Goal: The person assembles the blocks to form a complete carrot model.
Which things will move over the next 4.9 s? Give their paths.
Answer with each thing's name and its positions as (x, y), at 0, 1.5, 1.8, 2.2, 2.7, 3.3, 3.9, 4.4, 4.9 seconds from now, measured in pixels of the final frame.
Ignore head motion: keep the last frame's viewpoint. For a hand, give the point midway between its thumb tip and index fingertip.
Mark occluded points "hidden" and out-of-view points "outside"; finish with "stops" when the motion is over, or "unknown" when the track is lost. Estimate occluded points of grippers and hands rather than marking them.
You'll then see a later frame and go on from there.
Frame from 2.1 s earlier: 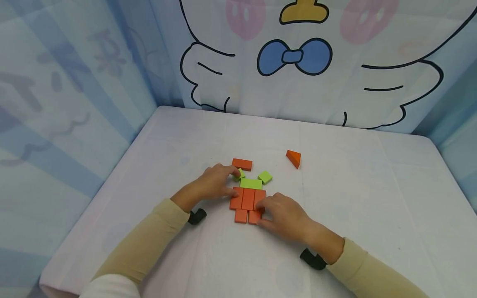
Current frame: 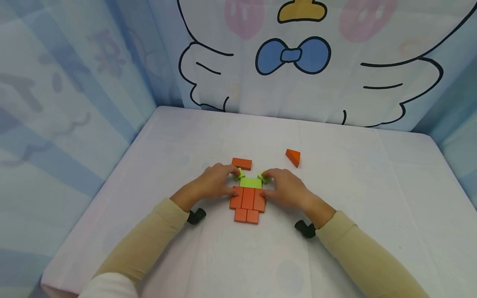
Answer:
orange rectangular block: (241, 164) (241, 162) (241, 179) (242, 207) (243, 229) stops
left hand: (241, 184) (235, 162) (234, 177) (234, 204) (236, 225) stops

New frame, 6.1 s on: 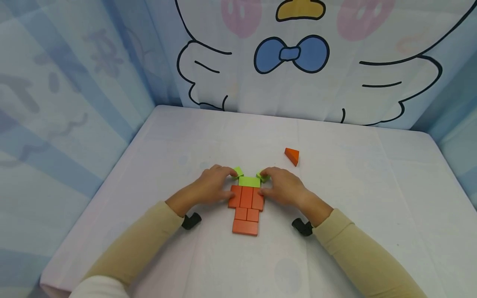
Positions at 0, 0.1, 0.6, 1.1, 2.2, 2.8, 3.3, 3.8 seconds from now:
orange triangular block: (293, 156) (293, 156) (293, 156) (292, 155) (288, 169) (287, 174) (272, 194) (253, 219)
right hand: (261, 183) (261, 183) (262, 181) (291, 157) (294, 164) (289, 173) (273, 193) (254, 217)

